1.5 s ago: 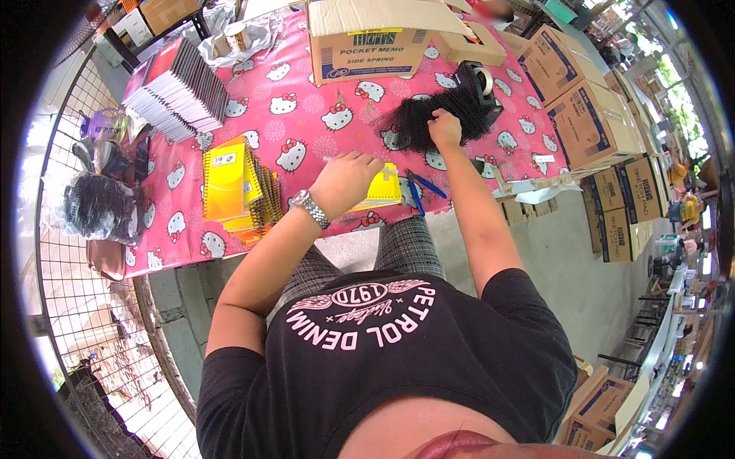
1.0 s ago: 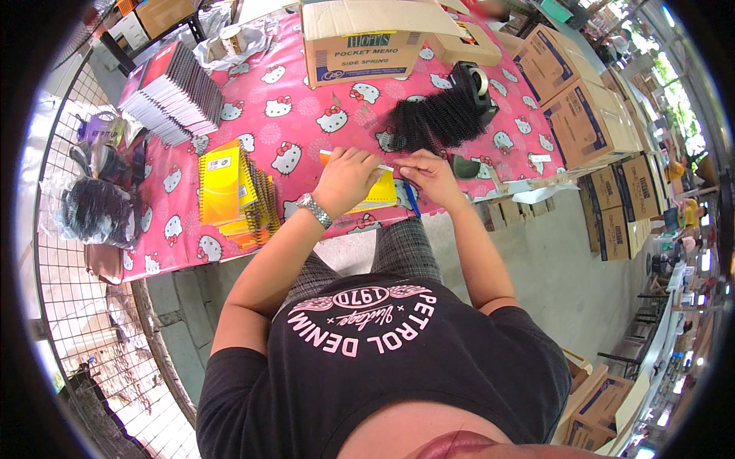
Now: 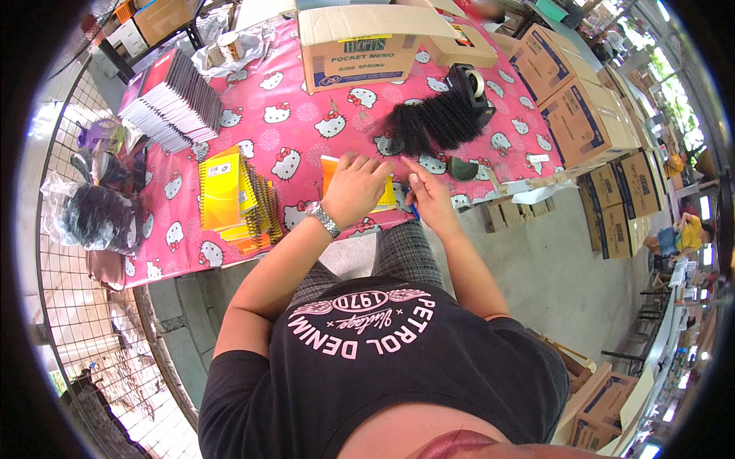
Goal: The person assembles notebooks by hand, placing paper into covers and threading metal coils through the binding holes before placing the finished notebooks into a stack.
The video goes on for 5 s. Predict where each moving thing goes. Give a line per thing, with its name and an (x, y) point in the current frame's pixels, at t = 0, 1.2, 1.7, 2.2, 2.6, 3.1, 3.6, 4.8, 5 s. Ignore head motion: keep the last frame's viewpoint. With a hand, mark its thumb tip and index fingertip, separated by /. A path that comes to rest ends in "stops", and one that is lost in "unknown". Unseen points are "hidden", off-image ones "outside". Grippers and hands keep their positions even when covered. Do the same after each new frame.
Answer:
yellow notebook: (358, 184) (373, 185) (378, 183) (375, 178) (379, 185) (383, 183) (368, 181) (380, 188) (379, 188)
dark green rubber pad: (462, 170) (413, 168) (409, 167) (393, 155) (385, 163) (419, 174) hidden (386, 170) (384, 167)
black spiral coil: (404, 184) (392, 182) (392, 179) (379, 168) (380, 175) (386, 169) (370, 166) (380, 180) (380, 178)
left hand: (383, 181)/(384, 168) (382, 191)/(376, 172) (378, 183)/(374, 165) (367, 175)/(359, 162) (369, 180)/(361, 165) (365, 173)/(360, 164) (359, 174)/(357, 163) (368, 185)/(363, 169) (369, 185)/(363, 168)
right hand: (403, 191)/(402, 167) (411, 183)/(396, 170) (410, 168)/(394, 161) (406, 154)/(386, 150) (401, 160)/(381, 153) (402, 163)/(404, 162) (373, 176)/(377, 165) (397, 181)/(381, 163) (403, 170)/(383, 160)

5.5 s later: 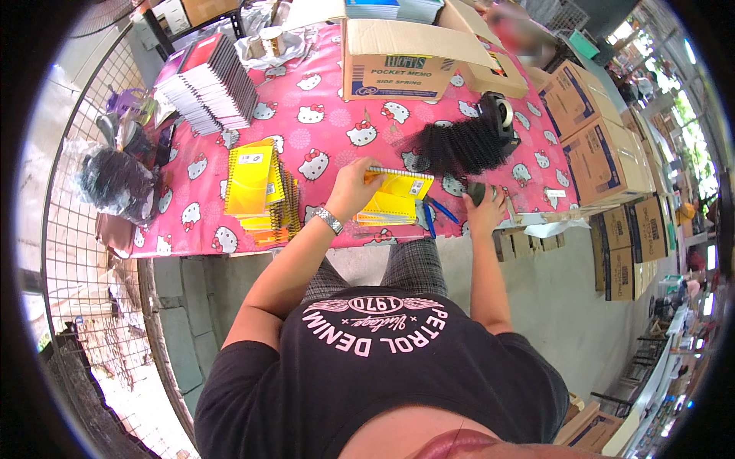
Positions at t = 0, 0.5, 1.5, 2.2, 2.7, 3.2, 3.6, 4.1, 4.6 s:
yellow notebook: (401, 185) (388, 175) (291, 176) (252, 175) stops
yellow notebook: (388, 207) (388, 207) (388, 207) (388, 207) (386, 193) stops
blue-handled pliers: (433, 211) (403, 204) (436, 186) (426, 217) stops
black spiral coil: (401, 173) (388, 162) (295, 172) hidden hidden hidden hidden hidden hidden
black spiral coil: hidden hidden hidden hidden hidden hidden (413, 166) (413, 187) (417, 182)
left hand: (384, 177)/(377, 168) (368, 180)/(365, 177) (297, 139)/(295, 127) (308, 131)/(304, 121) (409, 203)/(412, 197) (391, 201)/(392, 197) (387, 202)/(387, 198) (385, 202)/(387, 197) (384, 199)/(389, 189)
right hand: (461, 195)/(482, 183) (408, 214)/(425, 183) (432, 195)/(436, 174) (454, 137)/(461, 136) (492, 128)/(491, 122) (439, 140)/(434, 132) (418, 167)/(411, 163) (413, 190)/(404, 184) (419, 181)/(414, 175)

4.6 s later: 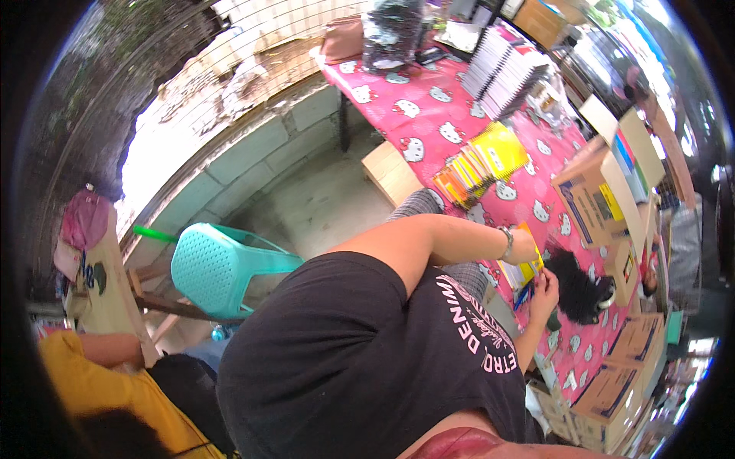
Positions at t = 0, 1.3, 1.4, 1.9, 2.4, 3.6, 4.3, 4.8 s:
dark green rubber pad: (554, 322) (554, 322) (554, 322) (554, 322) (554, 322) (578, 267) (584, 256) (564, 320)
black spiral coil: (540, 275) (540, 269) (544, 273) (539, 279) (538, 278) (541, 270) (539, 260) (543, 259)
left hand: (516, 260)/(523, 259) (523, 259)/(533, 255) (521, 259)/(534, 256) (532, 269)/(535, 262) (535, 267)/(538, 260) (526, 269)/(536, 257) (529, 256)/(540, 245) (532, 246)/(537, 238)
right hand: (542, 276)/(543, 270) (542, 270)/(544, 264) (544, 277)/(548, 268) (541, 280)/(546, 274) (538, 280)/(543, 273) (560, 295)/(554, 275) (564, 288)/(558, 264) (546, 317)/(559, 324)

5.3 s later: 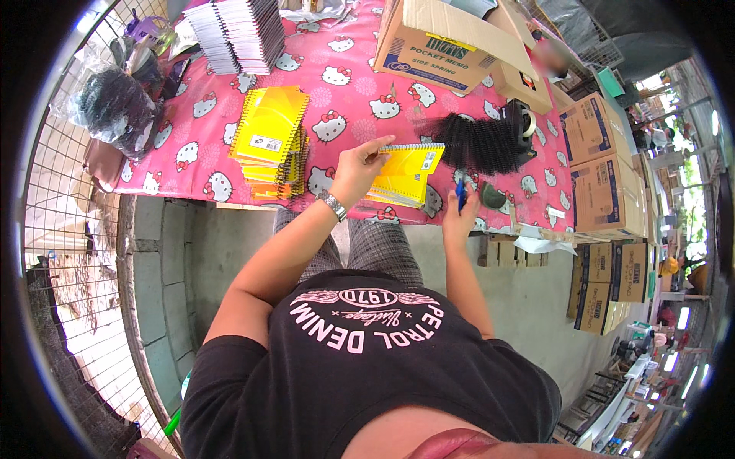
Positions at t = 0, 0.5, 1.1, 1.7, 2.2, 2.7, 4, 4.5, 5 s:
yellow notebook: (410, 161) (413, 159) (260, 119) stops
yellow notebook: (400, 186) (400, 186) (400, 186) (398, 173) (400, 176) (399, 177) (399, 176) (409, 172) (410, 174)
blue-handled pliers: (461, 193) (397, 183) (443, 208) (468, 205) stops
black spiral coil: (411, 147) (414, 147) (237, 115) stops
black spiral coil: hidden hidden hidden hidden hidden hidden (442, 144) (442, 182) (445, 182)
left hand: (388, 156)/(387, 142) (383, 161)/(390, 146) (235, 133)/(227, 126) (394, 198)/(400, 186) (395, 197)/(401, 188) (393, 195)/(399, 188) (394, 195)/(399, 188) (401, 174)/(408, 167) (418, 173)/(416, 165)
right hand: (440, 194)/(460, 181) (393, 196)/(404, 169) (451, 188)/(461, 178) (464, 147)/(472, 141) (439, 144)/(444, 139) (455, 140)/(455, 134) (447, 149)/(449, 141) (439, 185)/(438, 173) (439, 185)/(441, 174)

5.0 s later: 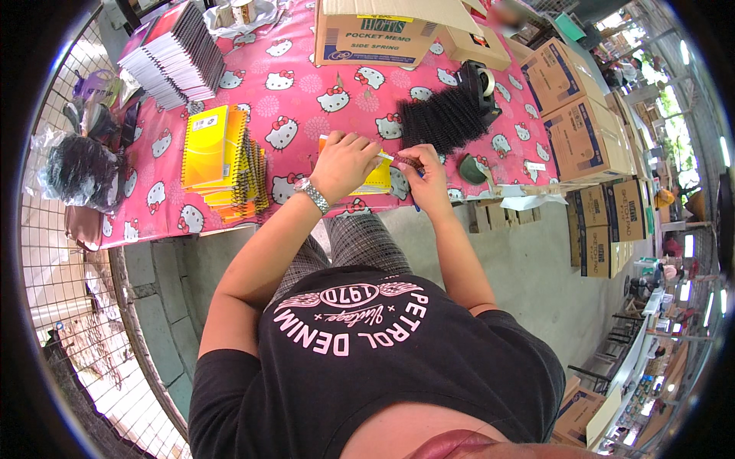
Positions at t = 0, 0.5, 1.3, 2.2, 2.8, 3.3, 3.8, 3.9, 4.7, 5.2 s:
yellow notebook: (362, 164) (353, 166) (367, 166) (368, 165) (373, 146) (370, 143) (375, 142) (374, 142) (219, 143) (215, 146)
blue-handled pliers: (416, 204) (416, 204) (416, 204) (416, 204) (416, 204) (422, 180) (348, 184) (354, 193) (443, 186) (443, 186)
dark green rubber pad: (472, 170) (472, 170) (408, 163) (402, 142) (476, 165) stops
black spiral coil: (407, 162) (403, 160) (389, 170) (375, 153) (373, 132) (369, 132) (372, 134) (371, 134) (298, 137) (243, 143)
left hand: (377, 159)/(372, 152) (386, 172)/(390, 157) (379, 176)/(375, 155) (361, 159)/(355, 137) (349, 142)/(344, 133) (348, 142)/(343, 135) (346, 152)/(347, 138) (346, 152)/(348, 138) (234, 119)/(235, 91) (353, 193)/(360, 181)
right hand: (401, 166)/(401, 154) (403, 167)/(404, 150) (428, 175)/(403, 155) (409, 151)/(387, 134) (463, 166)/(481, 160) (411, 191)/(429, 166) (367, 190)/(366, 161) (375, 189)/(364, 164) (402, 129)/(414, 126) (426, 119)/(426, 107)

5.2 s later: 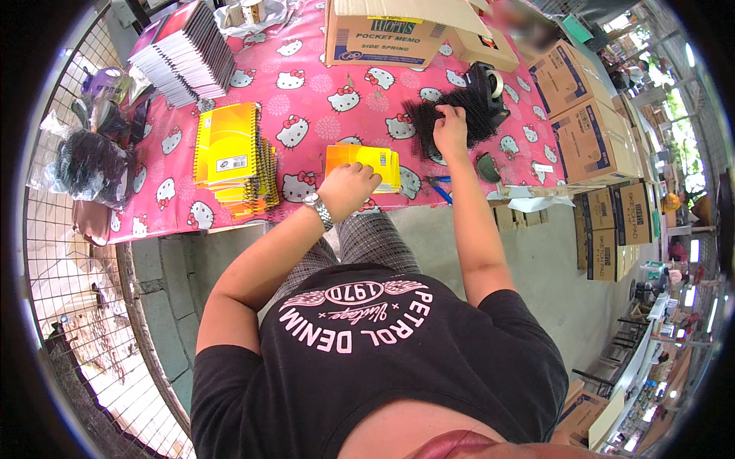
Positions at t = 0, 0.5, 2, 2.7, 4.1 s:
yellow notebook: (364, 166) (373, 160) (386, 168) (388, 167) (384, 148)
dark green rubber pad: (488, 169) (488, 169) (432, 157) (412, 158) (485, 163)
black spiral coil: hidden (406, 147) (399, 171) (397, 164) (384, 136)
left hand: (362, 192)/(370, 181) (379, 151)/(376, 142) (390, 174)/(383, 155) (390, 173)/(384, 150) (364, 146)/(361, 135)
right hand: (435, 120)/(435, 108) (405, 154)/(404, 143) (443, 160)/(427, 142) (432, 166)/(407, 149) (434, 202)/(447, 182)

